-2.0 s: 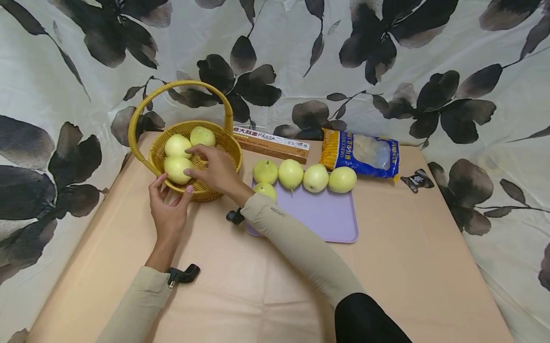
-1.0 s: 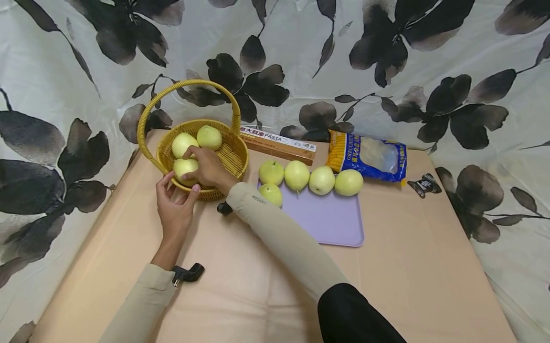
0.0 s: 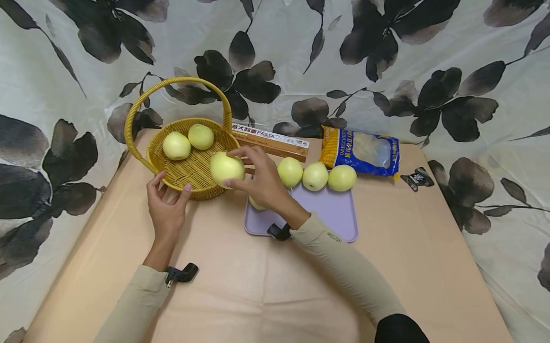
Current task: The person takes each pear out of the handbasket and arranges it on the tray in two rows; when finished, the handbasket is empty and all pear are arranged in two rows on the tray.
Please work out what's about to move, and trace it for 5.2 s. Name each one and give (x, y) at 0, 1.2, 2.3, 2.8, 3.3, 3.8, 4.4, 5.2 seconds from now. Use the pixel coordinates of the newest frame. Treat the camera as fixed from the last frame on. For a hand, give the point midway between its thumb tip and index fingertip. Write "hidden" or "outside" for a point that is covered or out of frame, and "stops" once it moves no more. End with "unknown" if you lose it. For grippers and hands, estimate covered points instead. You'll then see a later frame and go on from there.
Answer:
pale green pear: (227, 169) (289, 196) stops
green pear: (201, 136) (201, 136) (201, 136) (201, 136) (199, 137) (199, 137) (202, 140) (203, 163)
right hand: (223, 169) (287, 196) (216, 159) (193, 139) (191, 129) (192, 130) (193, 135) (193, 161)

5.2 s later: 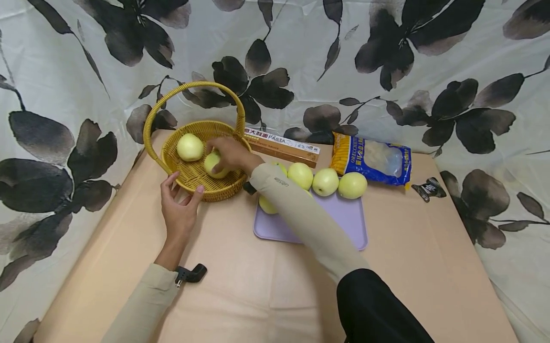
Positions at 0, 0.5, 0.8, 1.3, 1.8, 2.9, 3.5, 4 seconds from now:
green pear: (217, 165) (221, 163) (239, 167) (280, 176) (325, 192) (329, 206) stops
right hand: (207, 163) (212, 161) (230, 164) (275, 173) (320, 191) (303, 188) (235, 170) (205, 160)

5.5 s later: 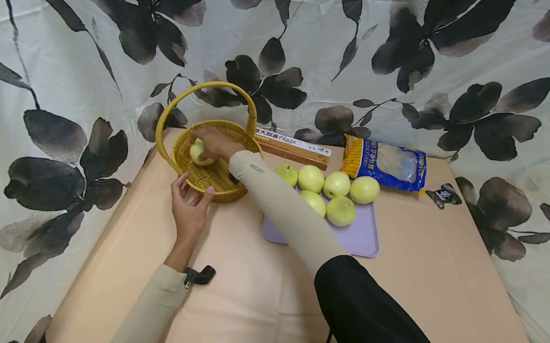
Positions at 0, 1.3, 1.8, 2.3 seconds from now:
pale yellow-green pear: (203, 152) (226, 169) (262, 189) (311, 197)
right hand: (191, 152) (213, 171) (251, 190) (302, 197)

